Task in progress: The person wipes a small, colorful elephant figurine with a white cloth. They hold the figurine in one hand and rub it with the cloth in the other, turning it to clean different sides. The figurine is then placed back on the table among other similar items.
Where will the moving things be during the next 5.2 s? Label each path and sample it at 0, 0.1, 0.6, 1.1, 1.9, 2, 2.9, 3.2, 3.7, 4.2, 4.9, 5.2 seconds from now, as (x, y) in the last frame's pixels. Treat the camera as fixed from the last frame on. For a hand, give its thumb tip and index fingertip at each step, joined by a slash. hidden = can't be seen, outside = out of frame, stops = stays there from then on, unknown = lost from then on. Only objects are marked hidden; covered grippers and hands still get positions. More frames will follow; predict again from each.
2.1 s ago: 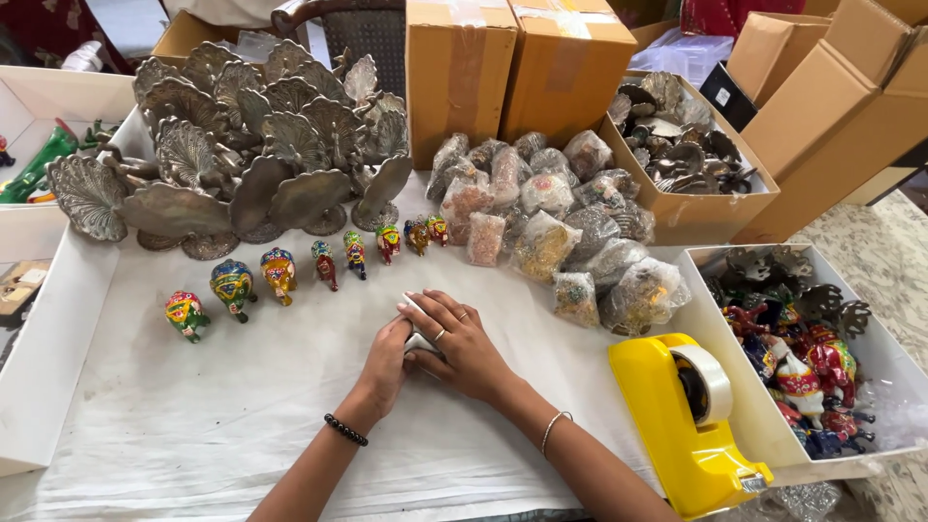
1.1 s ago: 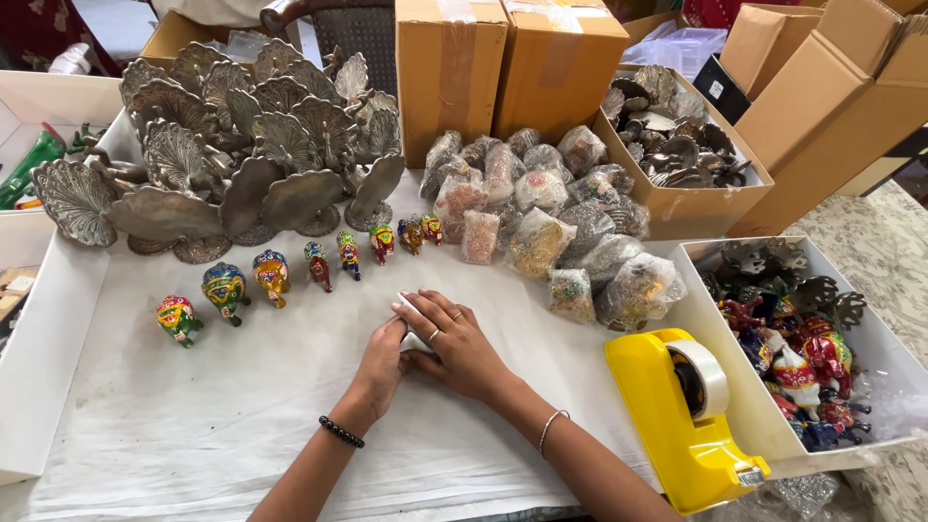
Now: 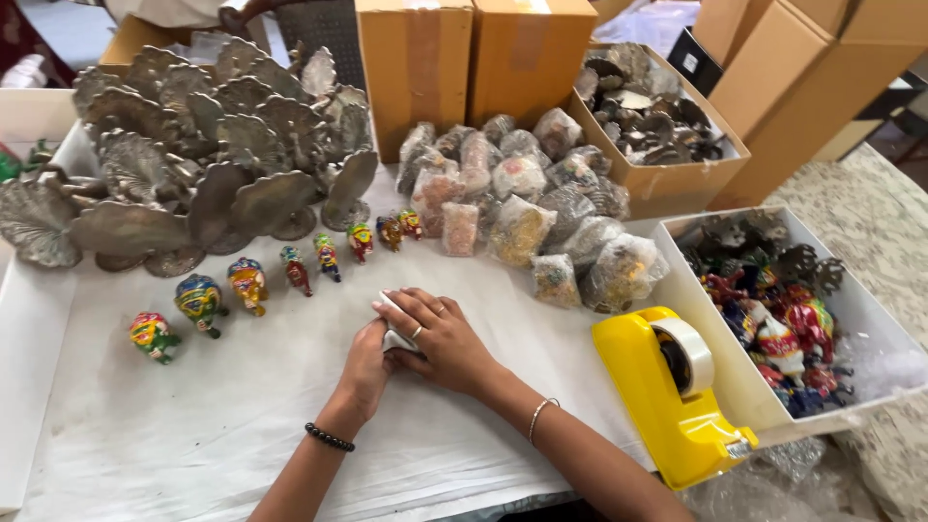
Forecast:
black and orange elephant figurine: hidden hidden (382, 307) hidden hidden hidden hidden (437, 340) (420, 333) (413, 325) (408, 329) (405, 326)
small white cloth: (396, 335) (396, 333) (403, 320) (393, 322) (401, 301) (413, 314) (414, 354) (453, 332) (437, 334) (445, 322) (440, 329) (438, 327)
left hand: (382, 314)/(409, 315) (381, 315)/(407, 316) (363, 307)/(390, 299) (384, 314)/(396, 295) (402, 323)/(412, 301) (412, 327)/(424, 308) (411, 332)/(419, 315) (427, 345)/(438, 319) (421, 334)/(419, 303) (421, 338)/(412, 302) (412, 342)/(410, 301) (408, 339)/(403, 300)
right hand: (392, 358)/(378, 307) (394, 353)/(379, 304) (395, 340)/(398, 286) (386, 350)/(387, 291) (411, 320)/(422, 267) (416, 315)/(427, 263) (407, 329)/(395, 306) (442, 291)/(435, 311) (427, 309)/(431, 296) (439, 293)/(444, 288) (429, 313)/(430, 307) (424, 316)/(426, 308)

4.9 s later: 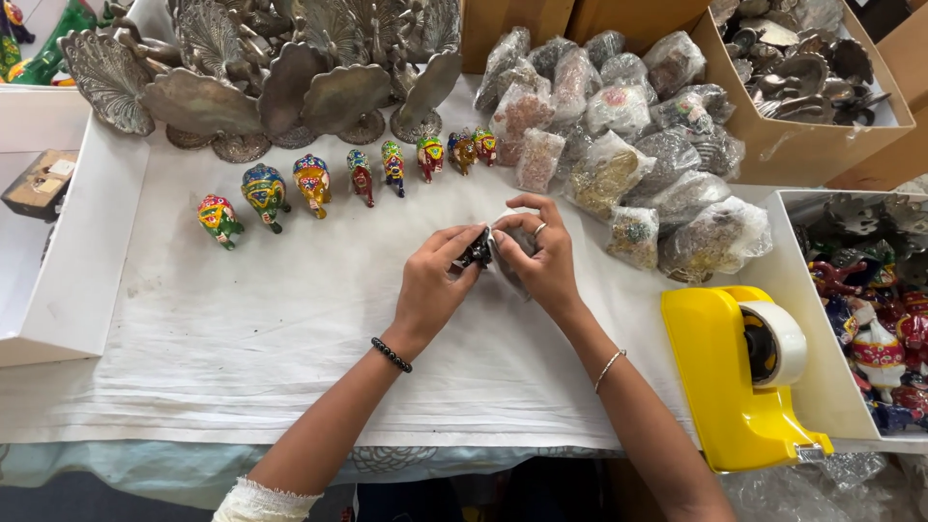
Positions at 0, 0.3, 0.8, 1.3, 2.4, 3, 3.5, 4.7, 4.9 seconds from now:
black and orange elephant figurine: (476, 251) (473, 247) (471, 245) (450, 227) (456, 227) (464, 241) (458, 250) (453, 215) (455, 248)
small white cloth: (508, 257) (506, 254) (501, 247) (474, 248) (488, 223) (485, 244) (479, 250) (475, 243) (478, 255)
left hand: (478, 265)/(484, 221) (474, 262)/(476, 218) (480, 262)/(470, 221) (452, 225)/(449, 211) (472, 242)/(452, 202) (475, 252)/(465, 221) (469, 258)/(469, 230) (446, 228)/(444, 221) (465, 248)/(466, 238)
right hand: (500, 238)/(501, 231) (493, 240)/(497, 232) (488, 263)/(489, 227) (488, 250)/(476, 226) (471, 257)/(505, 185) (464, 278)/(473, 204) (467, 280)/(464, 213) (469, 285)/(472, 212) (470, 261)/(468, 210)

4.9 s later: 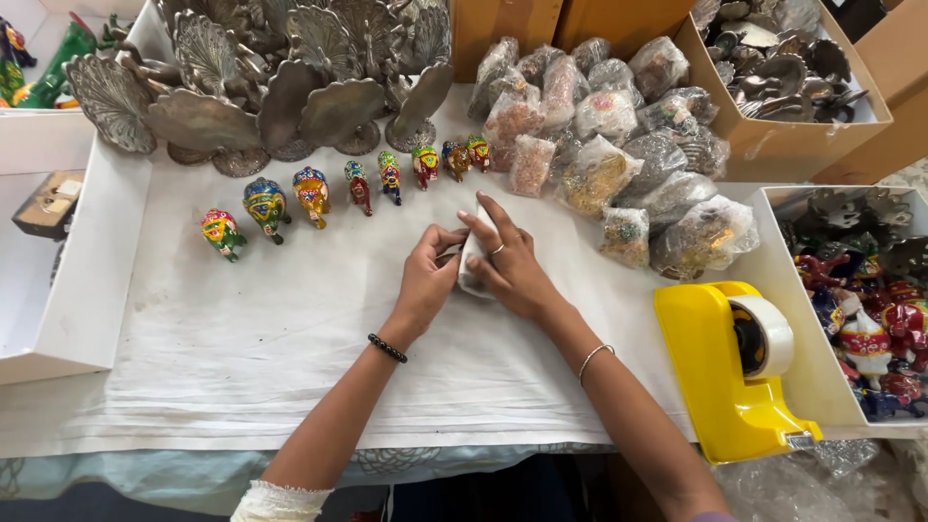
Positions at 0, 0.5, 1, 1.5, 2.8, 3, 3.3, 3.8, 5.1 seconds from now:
black and orange elephant figurine: (452, 252) (465, 256) (458, 261) (458, 258) (475, 257) (478, 257) (469, 249) (456, 237) (463, 232)
small white cloth: (474, 258) (490, 263) (477, 287) (478, 285) (470, 275) (497, 272) (477, 282) (479, 268) (477, 232)
left hand: (462, 252)/(463, 242) (476, 255)/(474, 252) (469, 258)/(472, 243) (462, 260)/(470, 246) (447, 257)/(460, 236) (476, 251)/(482, 249) (469, 253)/(473, 250) (437, 229)/(445, 228) (440, 223)/(458, 200)
right hand: (466, 264)/(463, 215) (492, 229)/(474, 227) (469, 260)/(453, 231) (470, 261)/(454, 234) (466, 254)/(456, 212) (506, 223)/(505, 184) (470, 255)/(461, 213) (475, 246)/(477, 206) (468, 257)/(469, 202)

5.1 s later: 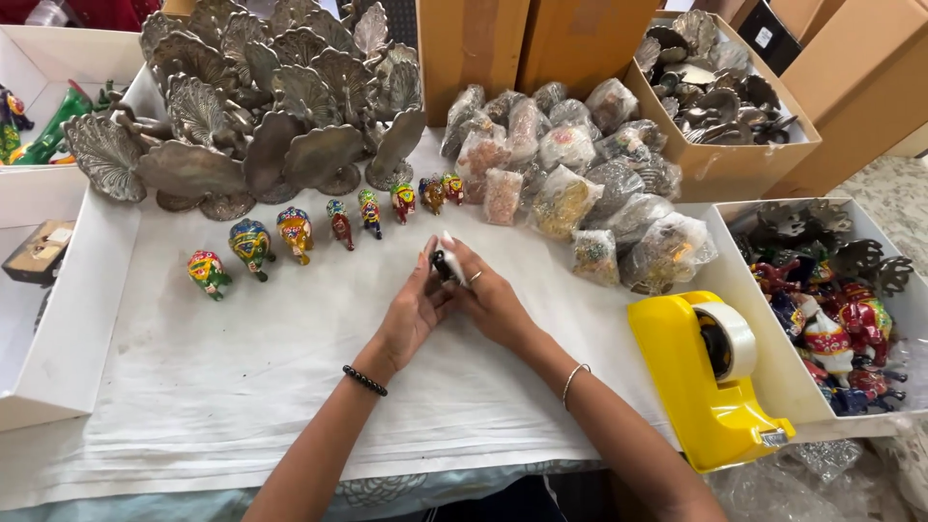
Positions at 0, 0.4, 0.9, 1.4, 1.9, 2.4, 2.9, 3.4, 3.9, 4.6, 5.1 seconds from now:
black and orange elephant figurine: (441, 267) (450, 277) (456, 285) (449, 307) (471, 296) (481, 300) (441, 299) (454, 305) (445, 299) (445, 286) (446, 289)
small white cloth: (454, 265) (480, 284) (487, 280) (443, 291) (465, 276) (449, 278) (433, 280) (465, 272) (473, 274) (463, 278) (460, 277)
left hand: (419, 259)/(436, 238) (462, 291)/(436, 262) (469, 294)/(449, 272) (430, 276)/(432, 298) (461, 294)/(452, 290) (470, 300)/(472, 276) (425, 278)/(422, 281) (442, 274)/(430, 286) (436, 267)/(425, 280) (459, 291)/(441, 262) (457, 289)/(439, 264)
right hand: (447, 289)/(445, 238) (472, 271)/(458, 260) (487, 255)/(477, 254) (431, 328)/(428, 266) (482, 262)/(459, 289) (487, 257)/(465, 285) (431, 320)/(424, 260) (450, 288)/(441, 262) (465, 272)/(462, 271) stops

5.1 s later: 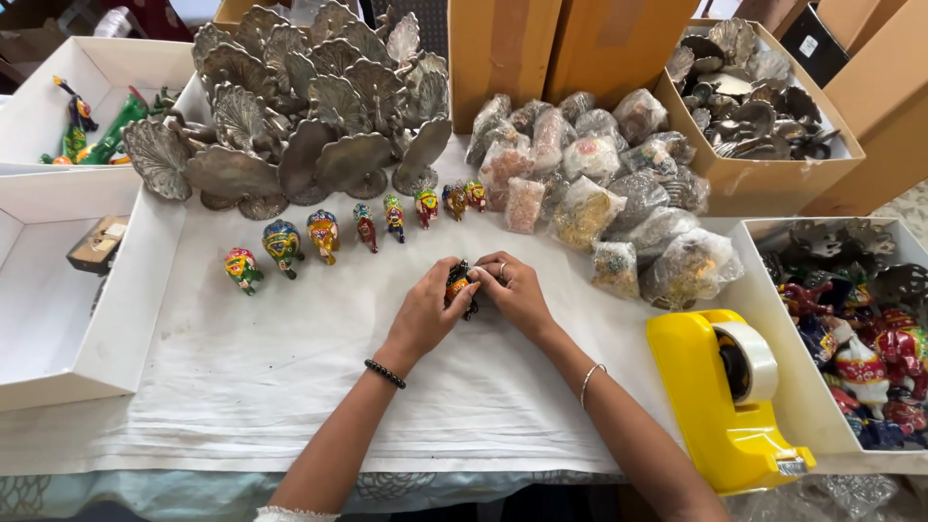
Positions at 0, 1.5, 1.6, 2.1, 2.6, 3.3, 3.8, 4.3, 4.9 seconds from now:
small white cloth: (477, 277) (479, 276) (479, 276) (475, 276) (478, 272) (495, 277) (497, 279) (474, 283) (476, 282)
left hand: (472, 289)/(456, 263) (471, 287)/(457, 263) (471, 286)/(457, 262) (470, 288)/(455, 264) (471, 285)/(457, 259) (473, 298)/(470, 268) (455, 271)/(472, 256) (437, 260)/(459, 252) (436, 262)/(460, 255)
right hand: (479, 275)/(473, 274) (477, 275)/(471, 274) (477, 272)/(474, 272) (476, 272)/(473, 275) (479, 273)/(477, 277) (487, 284)/(485, 281) (485, 276)/(487, 258) (472, 288)/(462, 269) (474, 289)/(467, 276)

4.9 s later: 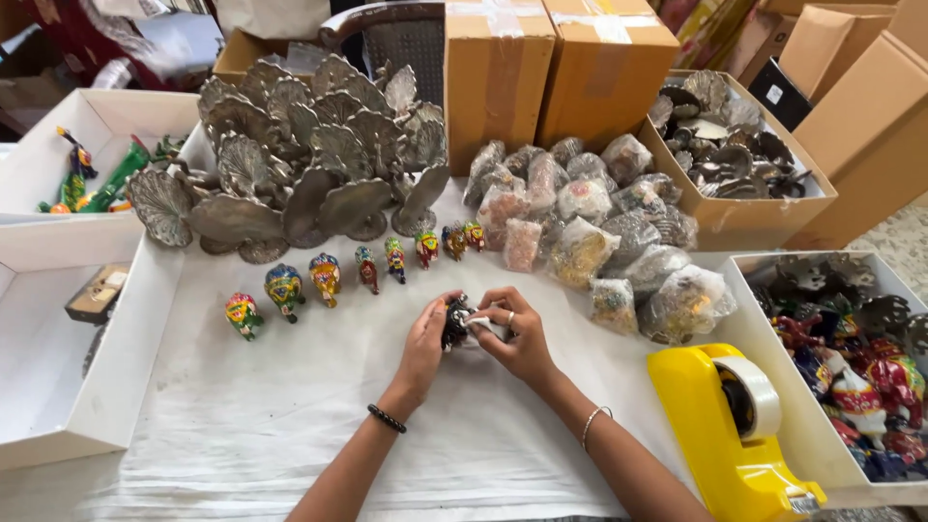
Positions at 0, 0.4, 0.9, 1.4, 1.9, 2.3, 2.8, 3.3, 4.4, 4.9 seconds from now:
black and orange elephant figurine: (455, 323) (449, 312) (463, 311) (447, 329) (456, 327) (475, 333) (468, 322) (457, 313) (456, 322) (458, 324)
small white cloth: (480, 323) (479, 287) (493, 309) (458, 312) (474, 314) (482, 311) (479, 320) (479, 315) (481, 315) (487, 322)
left hand: (439, 305)/(462, 296) (469, 319)/(452, 285) (470, 321)/(456, 295) (470, 339)/(452, 296) (470, 334)/(456, 303) (483, 347)/(465, 284) (475, 331)/(455, 301) (453, 309)/(450, 300) (473, 336)/(458, 282) (475, 335)/(461, 284)
right hand: (478, 330)/(471, 317) (490, 311)/(482, 296) (483, 309)/(487, 302) (470, 332)/(453, 300) (473, 330)/(464, 299) (489, 304)/(477, 300) (477, 317)/(463, 301) (479, 315)/(471, 291) (479, 320)/(475, 301) (486, 317)/(483, 306)

